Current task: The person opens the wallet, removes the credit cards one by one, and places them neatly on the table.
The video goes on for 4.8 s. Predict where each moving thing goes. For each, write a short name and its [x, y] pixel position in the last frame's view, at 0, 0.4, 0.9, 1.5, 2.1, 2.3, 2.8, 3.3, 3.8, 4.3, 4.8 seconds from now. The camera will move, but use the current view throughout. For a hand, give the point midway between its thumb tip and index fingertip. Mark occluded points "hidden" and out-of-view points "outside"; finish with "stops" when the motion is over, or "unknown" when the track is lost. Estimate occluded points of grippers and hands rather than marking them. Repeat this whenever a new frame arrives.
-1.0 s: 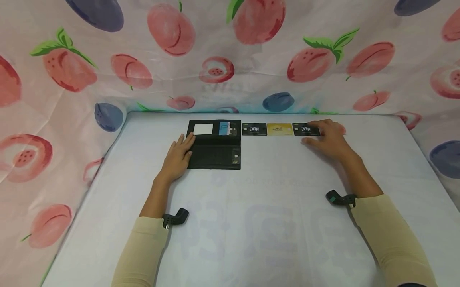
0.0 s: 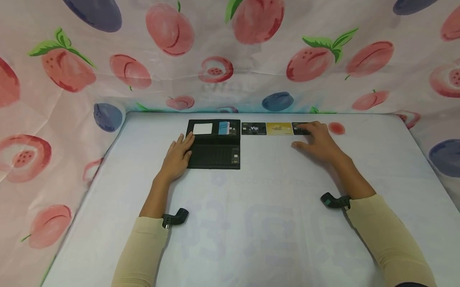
right hand: [296, 137] [291, 139] [286, 141] [281, 144] [275, 148] [273, 148] [268, 150] [262, 152] [259, 152] [256, 153] [253, 155]

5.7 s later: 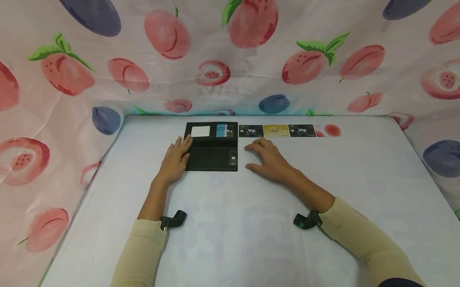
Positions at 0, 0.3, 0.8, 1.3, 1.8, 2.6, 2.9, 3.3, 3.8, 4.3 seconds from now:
right hand: [247, 157] [244, 157] [239, 158] [237, 157] [236, 158] [239, 158] [241, 158] [237, 157] [241, 157] [247, 157]

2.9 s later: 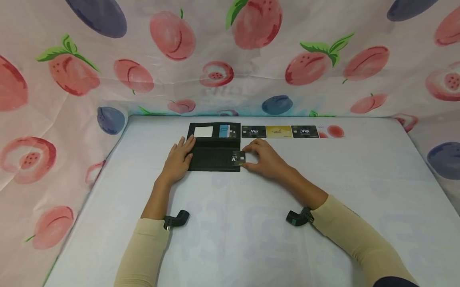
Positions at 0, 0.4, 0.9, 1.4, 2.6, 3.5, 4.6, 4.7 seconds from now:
black VIP card: [238, 158] [238, 158] [240, 158] [244, 157] [254, 148] stops
right hand: [244, 158] [240, 158] [244, 157] [250, 158] [261, 149] stops

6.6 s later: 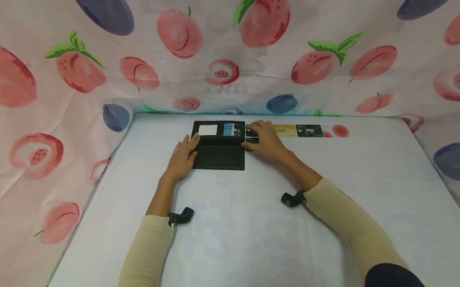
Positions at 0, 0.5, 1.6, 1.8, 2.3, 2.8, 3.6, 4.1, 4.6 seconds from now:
right hand: [245, 135] [236, 131] [230, 129] [229, 129] [229, 129] [228, 130] [229, 130] [233, 130] [235, 131]

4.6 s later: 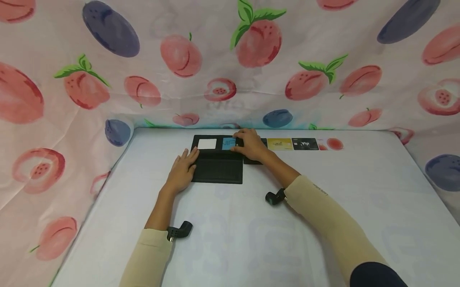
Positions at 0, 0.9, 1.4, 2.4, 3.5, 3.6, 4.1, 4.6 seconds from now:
blue card: [230, 143] [230, 143] [231, 143] [233, 144] [245, 145] [246, 145] [248, 147] [252, 150]
right hand: [233, 143] [230, 143] [230, 143] [239, 143] [252, 144] [252, 144] [255, 146] [258, 149]

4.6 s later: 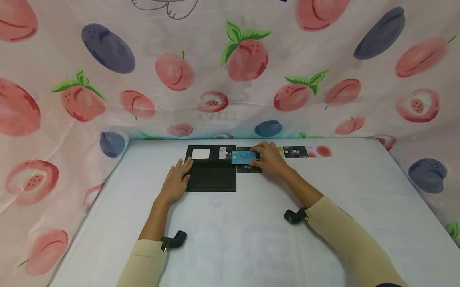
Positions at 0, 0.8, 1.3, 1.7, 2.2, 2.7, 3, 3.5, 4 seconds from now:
blue card: [244, 158] [251, 159] [257, 160] [261, 162] [264, 162] [267, 163] [269, 164] [272, 165] [273, 166]
right hand: [251, 157] [257, 158] [264, 160] [267, 161] [270, 162] [274, 162] [276, 163] [279, 164] [281, 166]

